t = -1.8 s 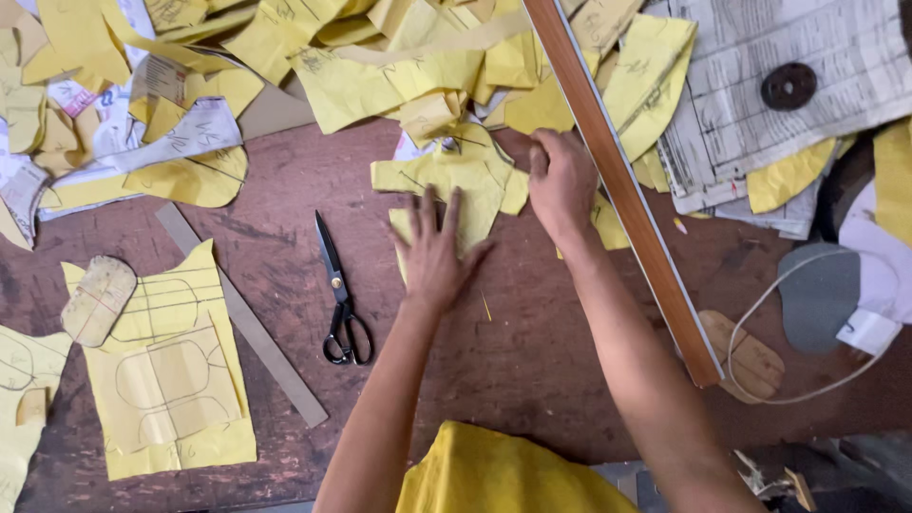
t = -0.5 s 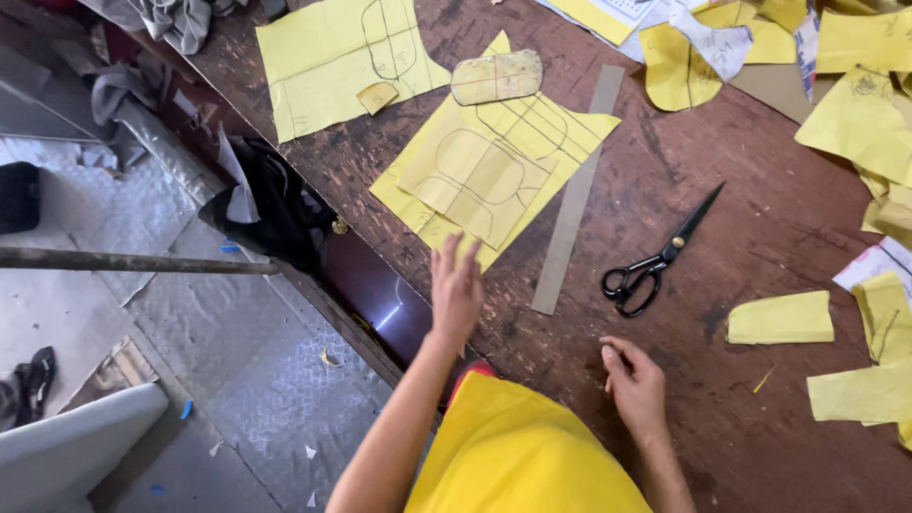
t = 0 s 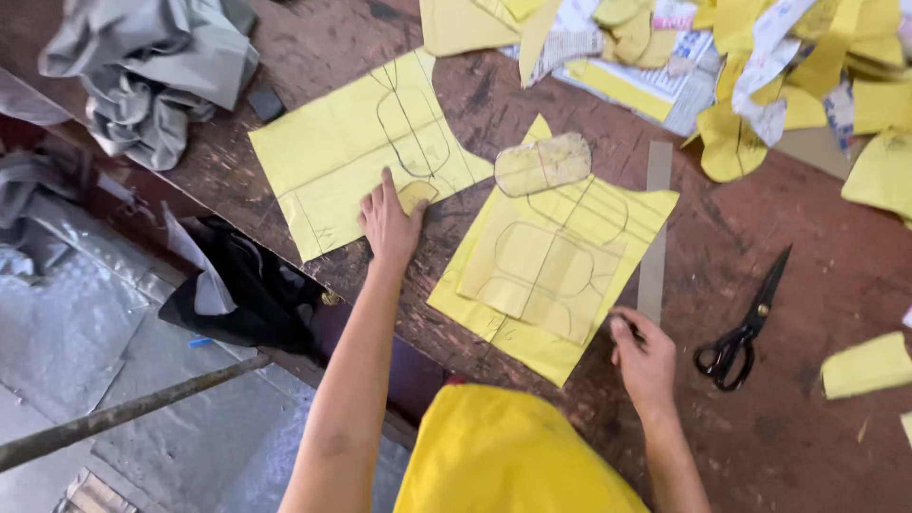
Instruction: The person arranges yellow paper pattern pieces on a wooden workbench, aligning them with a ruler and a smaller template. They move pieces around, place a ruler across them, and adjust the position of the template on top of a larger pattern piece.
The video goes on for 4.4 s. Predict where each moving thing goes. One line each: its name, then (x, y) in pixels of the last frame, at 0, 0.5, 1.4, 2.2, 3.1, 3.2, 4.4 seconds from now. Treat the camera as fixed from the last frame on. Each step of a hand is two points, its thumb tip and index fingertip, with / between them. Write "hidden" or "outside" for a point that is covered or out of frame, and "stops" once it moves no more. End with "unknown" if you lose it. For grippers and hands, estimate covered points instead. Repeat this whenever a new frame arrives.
small folded tan paper pattern: (418, 195) (447, 216) (514, 237) (517, 232) (546, 170) (552, 149) hidden
large pale yellow pattern sheet: (363, 154) (363, 154) (363, 154) (363, 154) (363, 154) (363, 154) (357, 127)
left hand: (422, 206)/(385, 168) (435, 195)/(438, 192) (488, 240)/(503, 213) (497, 218)/(493, 169) (525, 160)/(521, 132) (533, 137)/(530, 108) (398, 187)/(393, 162)
right hand: (617, 321)/(613, 310) (521, 253)/(527, 232) (544, 256)/(542, 255) (553, 265)/(548, 267) (576, 287)/(573, 288) (578, 296)/(573, 296) (569, 283)/(570, 276)

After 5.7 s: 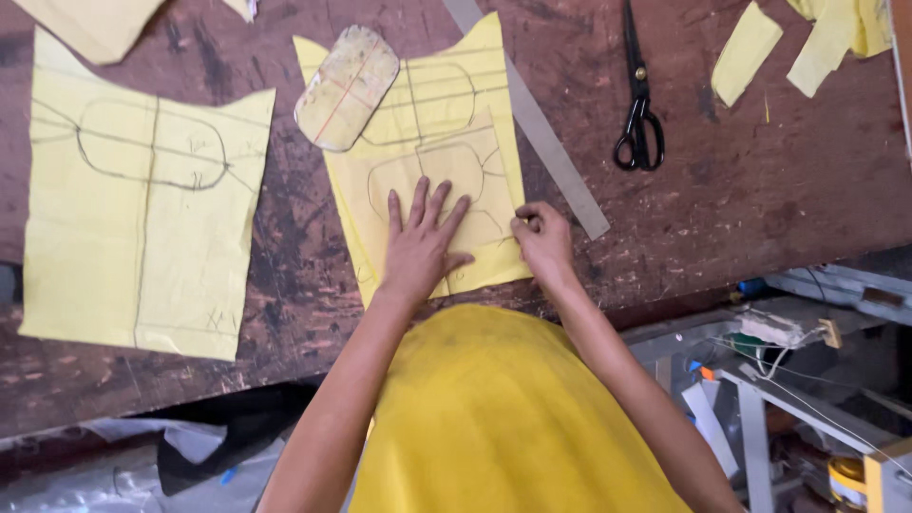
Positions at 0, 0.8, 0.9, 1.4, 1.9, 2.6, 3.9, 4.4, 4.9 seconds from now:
large bright yellow pattern sheet: (420, 171) (428, 147) (415, 156) (426, 152) (455, 62) (457, 165) (457, 99) stops
tan pattern sheet with oval outline: (425, 197) (400, 155) (390, 158) (389, 172) (412, 174) (451, 176) (465, 133) stops
left hand: (468, 262)/(465, 198) (452, 251)/(453, 218) (450, 250)/(449, 214) (449, 263)/(445, 230) (389, 149)/(437, 97) (452, 264)/(490, 219) (572, 213)/(592, 178) (758, 135)/(794, 82) outside
right hand: (513, 220)/(517, 213) (519, 238)/(523, 226) (523, 237)/(526, 222) (504, 258)/(493, 243) (544, 111)/(550, 70) (523, 244)/(524, 231) (657, 197)/(658, 192) (844, 107)/(848, 96) (847, 90)/(855, 77)

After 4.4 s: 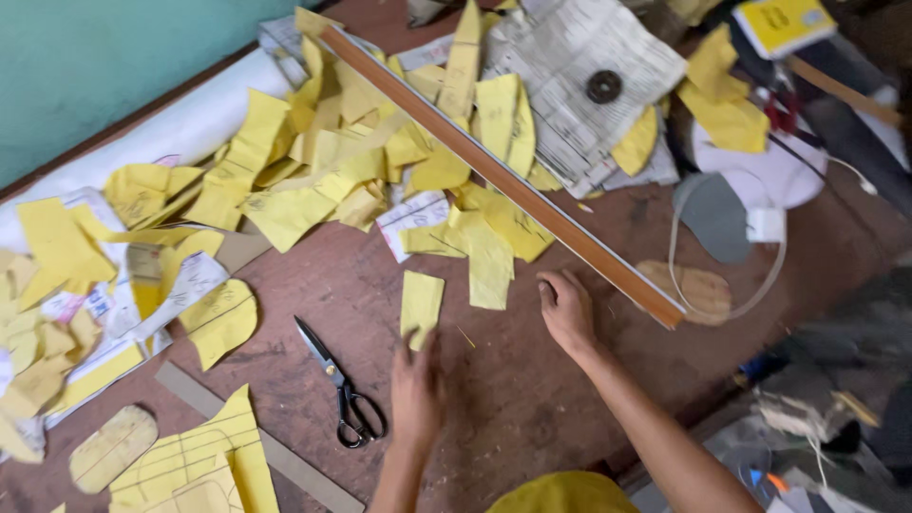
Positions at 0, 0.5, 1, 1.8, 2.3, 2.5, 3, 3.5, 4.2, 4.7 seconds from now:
long wooden ruler with metal edge: (499, 175) (499, 175) (499, 175) (499, 175) (499, 175) (499, 175) (499, 175) (499, 175) (564, 166) (605, 159)
wide pale yellow paper piece: (294, 211) (295, 218) (302, 186) (296, 257) stops
yellow paper piece with black lettering: (516, 228) (516, 228) (516, 228) (516, 228) (516, 228) (516, 228) (516, 228) (516, 228) (535, 246) (558, 242)
crinkled pale yellow paper piece: (487, 266) (487, 266) (487, 266) (487, 266) (487, 266) (487, 266) (487, 266) (487, 266) (479, 236) (487, 231)
left hand: (436, 371)/(429, 327) (406, 188)/(367, 147) (289, 178)/(289, 149) (366, 158)/(374, 128) (397, 155)/(387, 132) (411, 166)/(403, 130) (371, 128)/(377, 106) (522, 279)/(522, 236) (505, 282)/(502, 241) (489, 295)/(494, 241)
right hand: (543, 283)/(541, 273) (542, 266)/(539, 255) (544, 269)/(543, 260) (535, 274)/(534, 265) (529, 276)/(528, 267) (527, 279)/(527, 270) (530, 276)/(529, 267) (541, 279)/(540, 259) (669, 272)/(665, 255) (679, 278)/(676, 260)

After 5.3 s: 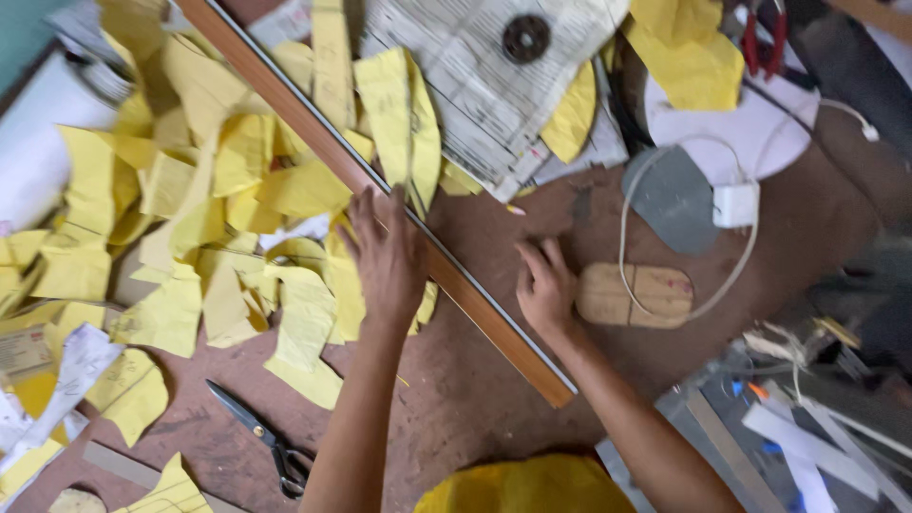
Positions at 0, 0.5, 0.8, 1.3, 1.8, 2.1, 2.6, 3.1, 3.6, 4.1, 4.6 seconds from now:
long wooden ruler with metal edge: (368, 192) (368, 192) (368, 192) (368, 192) (363, 190) (384, 198) (402, 199) stops
curved yellow paper piece with writing: (399, 121) (377, 123) (248, 102) (180, 222) (180, 222) (180, 222) (180, 222) (180, 222) (84, 247) (117, 250) hidden
long pointed tan paper piece: (332, 64) (278, 19) (276, 18) (268, 14) (268, 14) (268, 14) (268, 14) (268, 14) (268, 14) (268, 14) hidden
left hand: (418, 242)/(395, 191) (368, 123)/(308, 74) (222, 141)/(157, 136) (310, 186)/(286, 158) (412, 220)/(334, 189) (390, 205)/(371, 198) (404, 193)/(399, 186) (365, 170)/(352, 137) (243, 188)/(224, 155) (400, 315)/(380, 277) (382, 353)/(362, 317)

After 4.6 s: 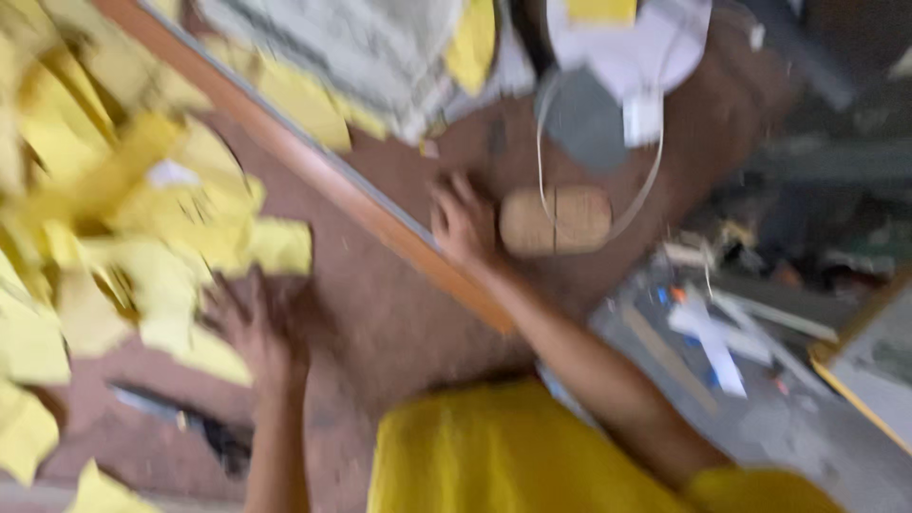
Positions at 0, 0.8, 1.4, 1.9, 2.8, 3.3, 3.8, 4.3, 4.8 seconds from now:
left hand: (283, 304)/(255, 267) (398, 436)/(377, 409) (414, 441)/(397, 411) (428, 455)/(403, 430) outside outside outside outside outside
right hand: (433, 205)/(427, 186) (636, 217)/(643, 188) (654, 178)/(654, 171) (498, 343)/(491, 332) (387, 405)/(384, 396) outside outside outside outside

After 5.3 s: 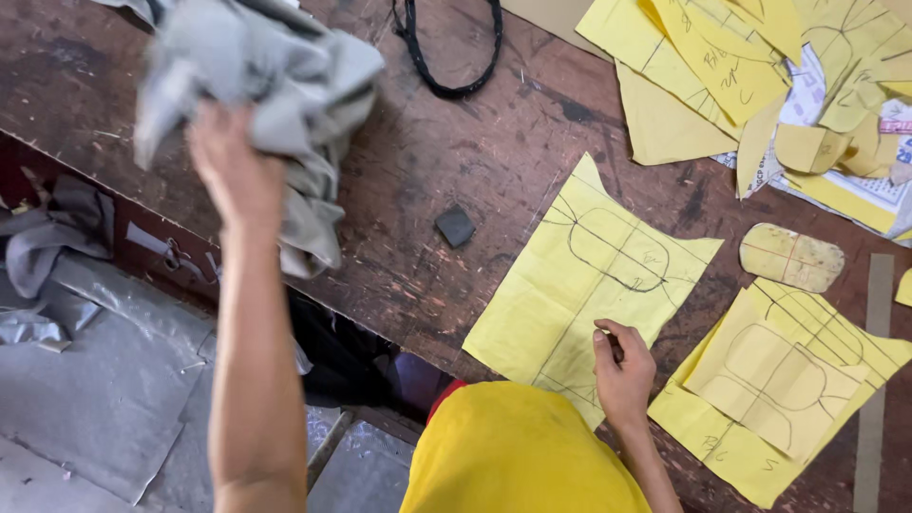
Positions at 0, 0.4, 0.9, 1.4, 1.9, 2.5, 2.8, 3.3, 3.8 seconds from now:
large pale yellow pattern sheet: (587, 292) (587, 292) (596, 309) (594, 319) (616, 329) stops
tan pattern sheet with oval outline: (772, 378) (772, 378) (772, 378) (772, 378) (772, 378) (772, 378) (772, 378) (772, 378) (748, 412)
crumpled grey cloth: (264, 114) (264, 112) (289, 142) (289, 142) (289, 142) (289, 142) (289, 142) (289, 142) hidden
left hand: (263, 164)/(249, 103) (271, 177)/(284, 134) (476, 288)/(495, 254) (593, 382)/(620, 335) (604, 328)/(617, 276) (611, 348)/(640, 291) (604, 360)/(639, 292) (678, 394)/(711, 360) (785, 507)/(814, 469)
right hand: (597, 335)/(598, 326) (583, 325)/(586, 316) (624, 378)/(638, 355) (645, 393)/(657, 370) (632, 403)/(643, 373) (654, 406)/(666, 380) (685, 421)/(702, 401) outside/(794, 501) outside

